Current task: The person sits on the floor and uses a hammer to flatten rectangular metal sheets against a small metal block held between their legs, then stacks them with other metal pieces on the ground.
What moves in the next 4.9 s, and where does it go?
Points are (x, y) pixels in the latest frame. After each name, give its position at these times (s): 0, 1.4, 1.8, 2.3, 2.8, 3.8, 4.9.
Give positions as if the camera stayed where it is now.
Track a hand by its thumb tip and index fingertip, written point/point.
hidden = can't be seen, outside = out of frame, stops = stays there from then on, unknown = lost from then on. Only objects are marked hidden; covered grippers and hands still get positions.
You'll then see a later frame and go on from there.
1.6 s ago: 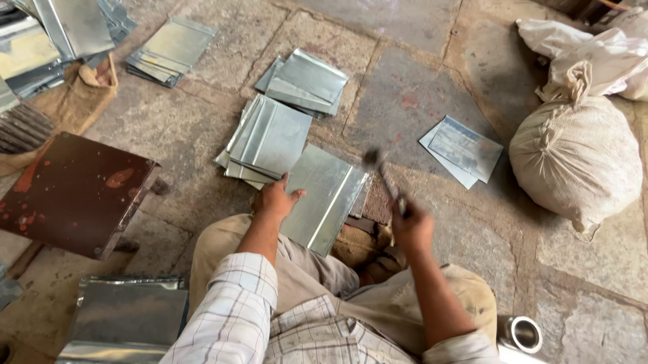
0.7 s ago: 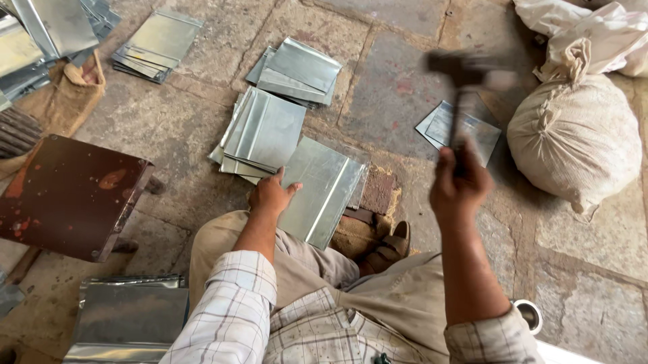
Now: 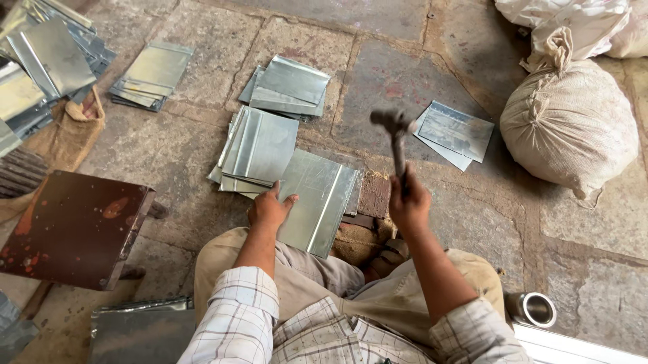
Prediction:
hammer: (398, 152) (442, 105) (395, 170) (572, 141) (397, 153) (554, 152) (366, 198)
rectangular creased metal sheet: (314, 202) (326, 198) (328, 197) (328, 194) (328, 195) (330, 195) (328, 184)
left hand: (298, 197)/(277, 182) (308, 193)/(288, 178) (310, 193)/(289, 178) (309, 189)/(289, 175) (308, 190)/(289, 175) (311, 188)/(291, 175) (303, 183)/(283, 170)
right hand: (394, 177)/(403, 165) (438, 144)/(443, 131) (395, 190)/(393, 184) (503, 152)/(497, 156) (404, 184)/(414, 164) (507, 167)/(494, 162) (380, 227)/(384, 215)

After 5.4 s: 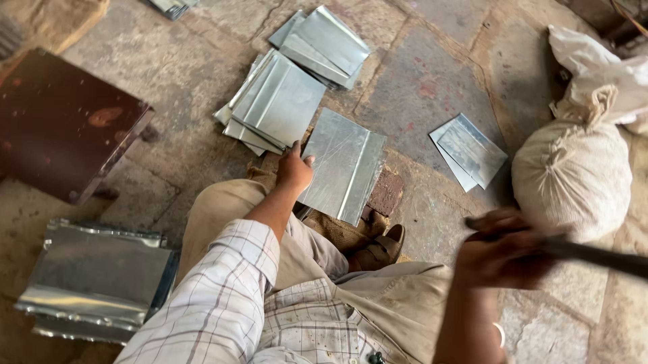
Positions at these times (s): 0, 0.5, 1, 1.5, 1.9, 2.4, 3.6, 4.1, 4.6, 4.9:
hammer: (597, 256) (473, 154) (374, 198) (600, 266) (399, 171) (388, 200) (587, 230) (398, 190) (382, 211) (405, 195)
rectangular creased metal sheet: (341, 166) (339, 160) (339, 161) (338, 161) (336, 157) (333, 154) (330, 152) (328, 149) stops
right hand: (518, 242)/(535, 230) (453, 196)/(458, 214) (378, 225)/(386, 209) (505, 249)/(499, 246) (410, 211)/(422, 193) (392, 234)/(392, 228) (514, 233)/(538, 222) (400, 227)/(416, 206) (383, 242)/(386, 228) (405, 239)/(419, 223)

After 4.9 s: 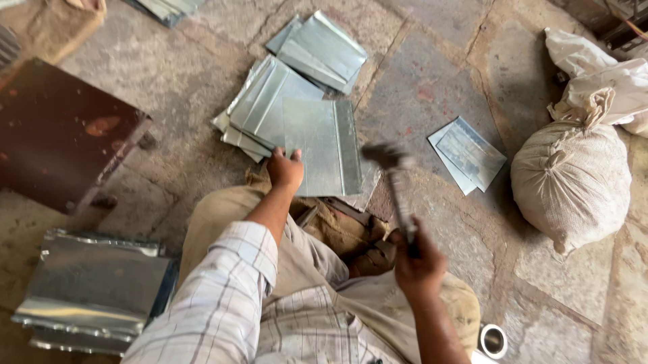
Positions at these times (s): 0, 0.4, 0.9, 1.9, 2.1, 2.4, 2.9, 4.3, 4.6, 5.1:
hammer: (399, 195) (372, 219) (405, 215) (435, 152) (393, 166) (413, 153) (396, 181) (388, 231) (400, 231) (590, 267)
rectangular creased metal sheet: (321, 148) (321, 146) (324, 153) (327, 183) (326, 181) (327, 184) (324, 185) (325, 178) (317, 162) (316, 145)
left hand: (299, 149)/(286, 149) (297, 148)/(283, 148) (306, 153)/(287, 146) (306, 179)/(288, 162) (303, 179)/(287, 163) (305, 179)/(288, 163) (303, 179)/(287, 164) (302, 174)/(285, 178) (289, 156)/(284, 164) (305, 150)/(277, 151)
right hand: (399, 239)/(413, 222) (376, 252)/(383, 237) (397, 245)/(397, 237) (417, 190)/(429, 180) (390, 191)/(391, 189) (404, 189)/(416, 178) (389, 203)/(389, 205) (384, 229)/(381, 229) (393, 234)/(394, 233) (520, 256)/(522, 238)

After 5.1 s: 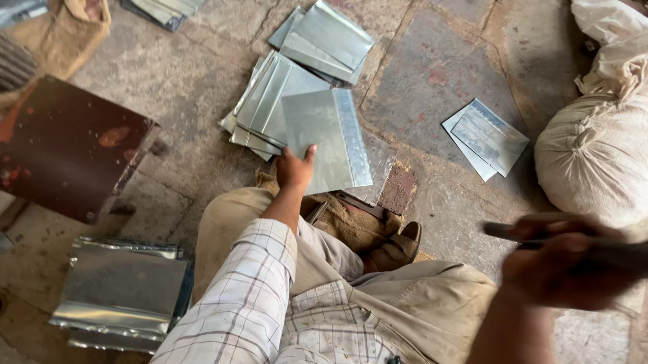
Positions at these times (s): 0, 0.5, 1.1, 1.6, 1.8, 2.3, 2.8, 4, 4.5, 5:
hammer: (618, 253) (478, 159) (417, 172) (373, 199) (424, 161) (376, 204) (588, 263) (548, 146) (406, 171) (385, 197)
rectangular creased metal sheet: (326, 142) (328, 142) (328, 143) (327, 142) (331, 144) (334, 148) (336, 150) (338, 161) stops
left hand: (315, 148)/(288, 151) (318, 146)/(295, 152) (317, 148)/(293, 154) (318, 147)/(295, 154) (318, 149)/(295, 153) (321, 150)/(298, 154) (322, 154)/(300, 155) (322, 160)/(300, 159) (321, 160)/(299, 159) (327, 161)/(297, 142)
right hand: (540, 245)/(542, 225) (465, 186)/(462, 196) (414, 194)/(416, 185) (383, 209)/(383, 203) (424, 186)/(431, 174) (375, 214)/(381, 208) (474, 219)/(479, 202) (512, 196)/(509, 202) (406, 196)/(414, 180) (385, 214)/(390, 201)

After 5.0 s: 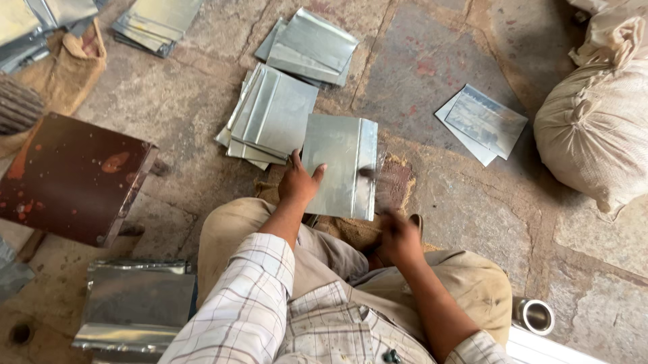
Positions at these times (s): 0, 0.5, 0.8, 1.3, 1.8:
hammer: (383, 197) (598, 211) (395, 187) (493, 218) (587, 135)
rectangular creased metal sheet: (339, 166) (339, 173) (339, 177) stops
right hand: (384, 214)/(388, 201) (503, 209)/(495, 198) (398, 207)/(398, 201) (427, 203)/(428, 195) (537, 182)/(543, 173)

